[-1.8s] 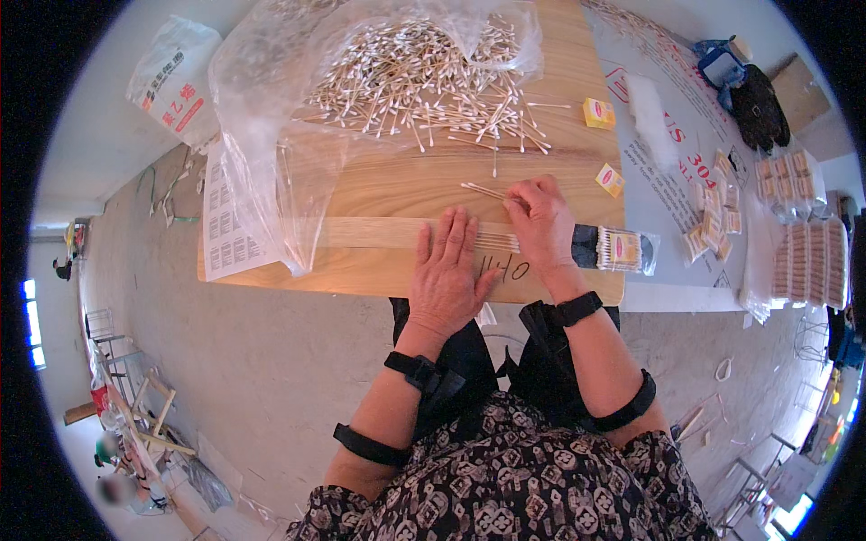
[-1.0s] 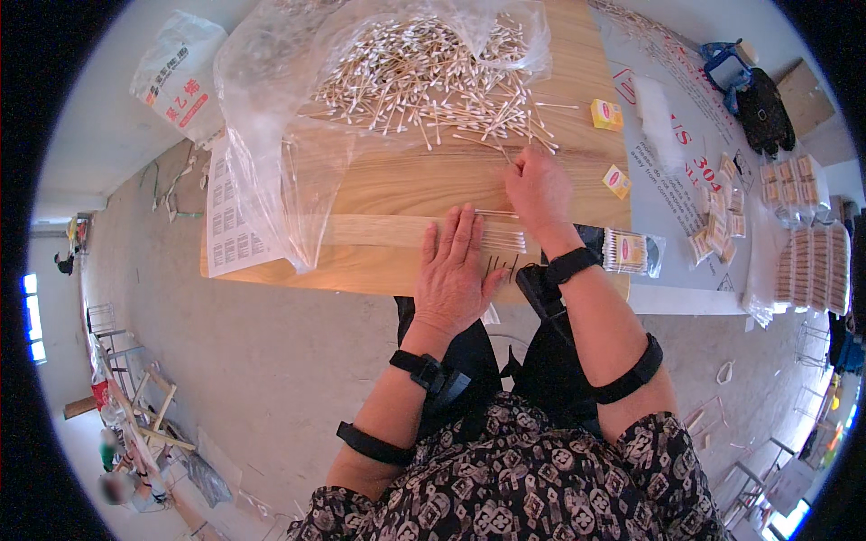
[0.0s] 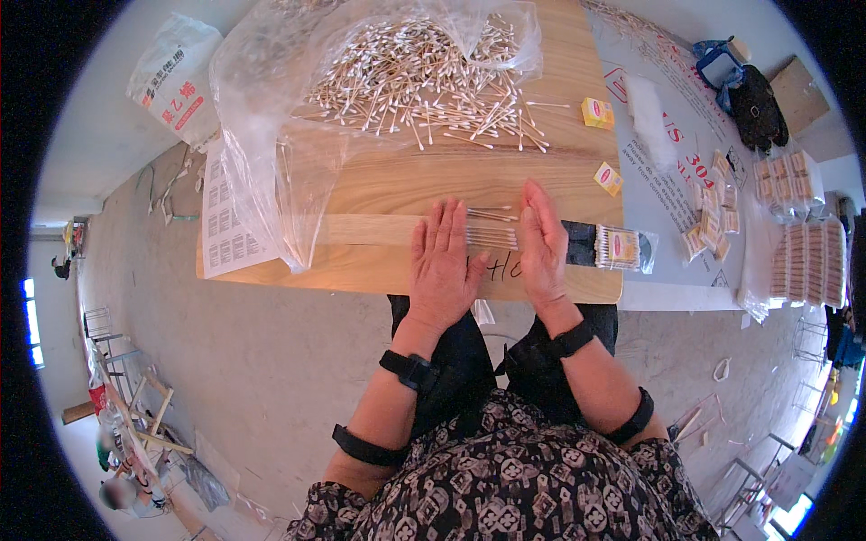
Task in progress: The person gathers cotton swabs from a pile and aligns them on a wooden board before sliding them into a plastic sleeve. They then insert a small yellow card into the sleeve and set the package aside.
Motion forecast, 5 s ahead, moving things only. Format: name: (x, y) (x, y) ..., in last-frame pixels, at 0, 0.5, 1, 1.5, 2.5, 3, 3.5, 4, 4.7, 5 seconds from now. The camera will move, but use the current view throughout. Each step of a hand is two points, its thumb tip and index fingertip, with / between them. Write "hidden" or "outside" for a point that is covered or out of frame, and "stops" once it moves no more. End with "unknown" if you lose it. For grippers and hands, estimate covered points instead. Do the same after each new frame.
right hand: (524, 209)/(524, 186) (514, 218)/(513, 193) (503, 217)/(507, 207) (507, 245)/(509, 226) (503, 248)/(507, 236) (503, 245)/(507, 232) (503, 244)/(507, 234) (511, 229)/(513, 212) (498, 167)/(501, 169) (500, 194)/(506, 192)

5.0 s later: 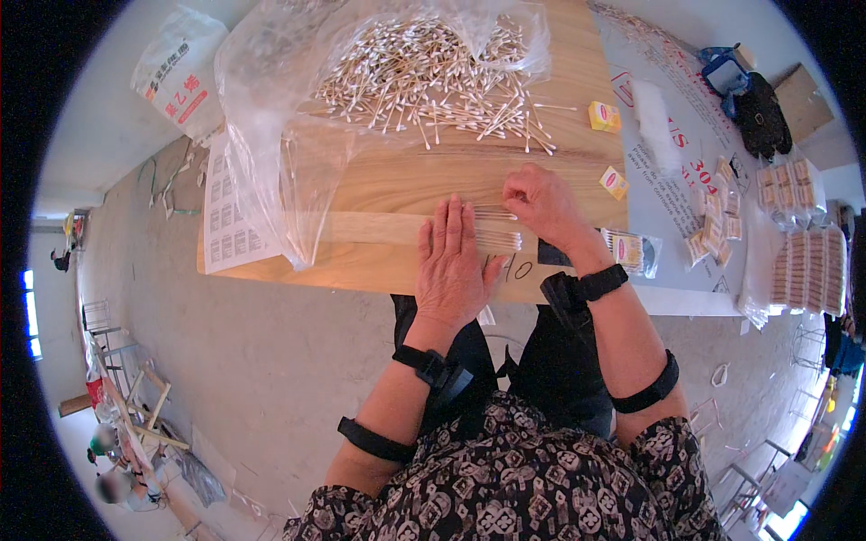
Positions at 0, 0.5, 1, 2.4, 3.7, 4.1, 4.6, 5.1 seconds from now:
right hand: (507, 195)/(513, 194) (535, 151)/(542, 154) (516, 195)/(519, 194) (514, 220)/(514, 215) (511, 249)/(513, 238) (511, 247)/(513, 231) (516, 226)/(516, 215) (515, 220)/(515, 207)

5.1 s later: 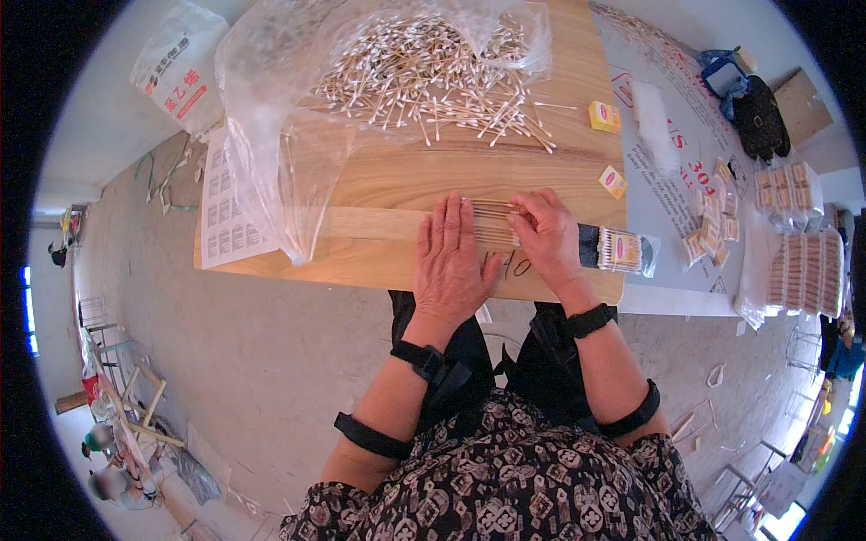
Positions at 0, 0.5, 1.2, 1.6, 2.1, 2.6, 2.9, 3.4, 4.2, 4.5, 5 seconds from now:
right hand: (513, 218)/(513, 205) (511, 217)/(509, 207) (546, 148)/(554, 146) (548, 182)/(553, 185) (498, 178)/(500, 169) (495, 196)/(501, 193) (502, 198)/(505, 188) (512, 205)/(513, 197) (509, 203)/(513, 205) (518, 194)/(517, 191) (522, 210)/(524, 184)

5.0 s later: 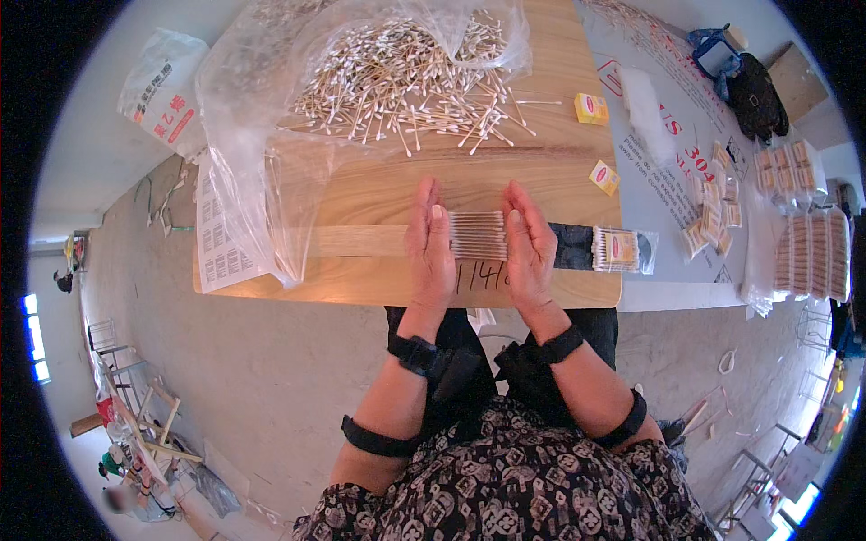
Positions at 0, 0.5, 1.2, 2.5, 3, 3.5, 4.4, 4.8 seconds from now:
row of cotton swabs: (478, 235) (481, 238) (487, 237) (488, 234) (548, 242) (582, 245) (591, 248) (594, 249)
left hand: (433, 205)/(427, 179) (484, 265)/(464, 211) (466, 226)/(447, 187) (491, 273)/(476, 215) (546, 280)/(539, 221) (586, 283)/(574, 225) (579, 226)/(560, 194) (574, 226)/(566, 196)
right hand: (512, 214)/(513, 186) (496, 257)/(492, 219) (511, 241)/(514, 204) (584, 266)/(618, 217) (596, 272)/(621, 226) (597, 272)/(622, 226) (630, 229)/(617, 222) (633, 229)/(616, 225)

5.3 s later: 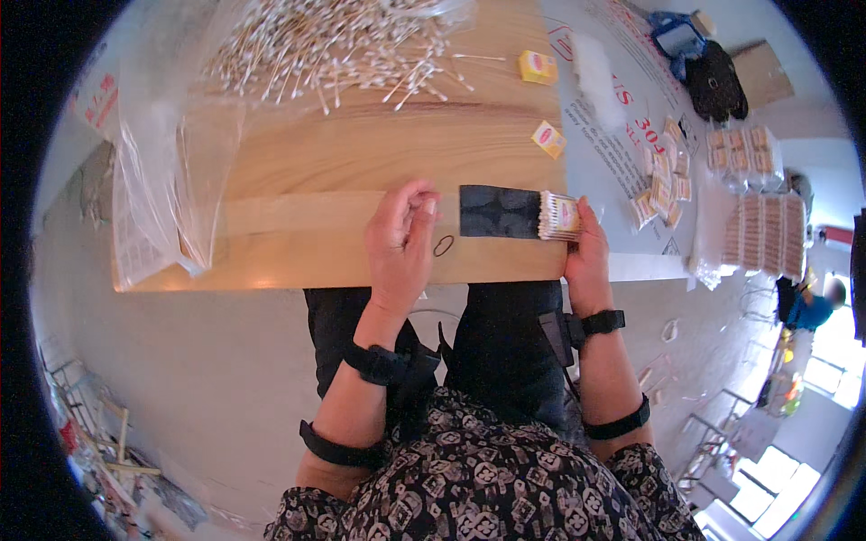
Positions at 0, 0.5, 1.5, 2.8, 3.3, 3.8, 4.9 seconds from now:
plastic swab sleeve with yellow label: (563, 218) (579, 219) stops
small bunch of cotton swabs: hidden hidden hidden (410, 194) (423, 173) (419, 188) (410, 200)
left hand: (435, 201)/(435, 185) (451, 204)/(451, 185) (367, 207)/(362, 177) (378, 205)/(381, 185) (436, 207)/(412, 143) (370, 174)/(345, 141) (358, 174)/(366, 151)
right hand: (585, 197)/(569, 197) (602, 203)/(581, 200) (421, 86)/(453, 83) (449, 165)/(450, 157) (474, 176)/(473, 162) (472, 156)/(467, 132) (456, 158)/(444, 136)

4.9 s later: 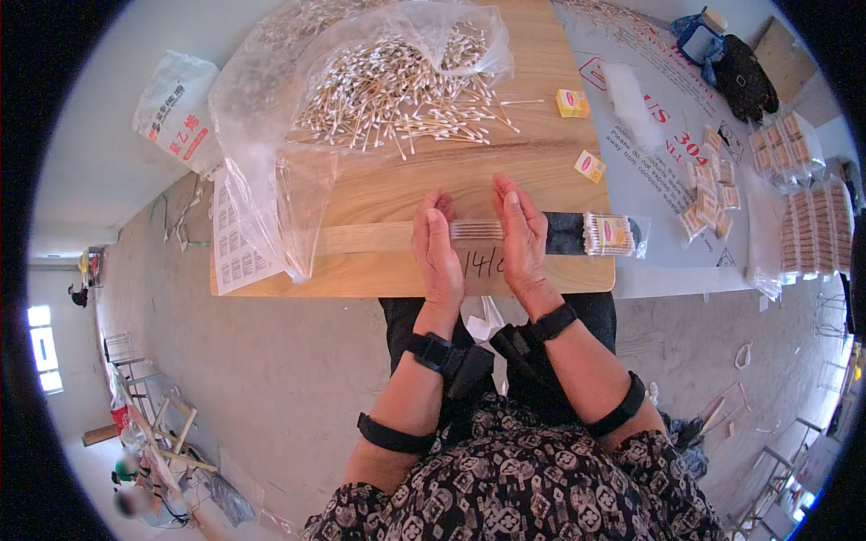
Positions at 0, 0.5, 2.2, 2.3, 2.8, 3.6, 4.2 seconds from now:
left hand: (434, 208)/(441, 190) (493, 268)/(463, 212) unknown
right hand: (511, 192)/(502, 174) (506, 236)/(508, 230) (504, 237)/(506, 233) (504, 237)/(505, 232) (504, 237)/(505, 232) (504, 238)/(504, 230) (497, 181)/(501, 175)

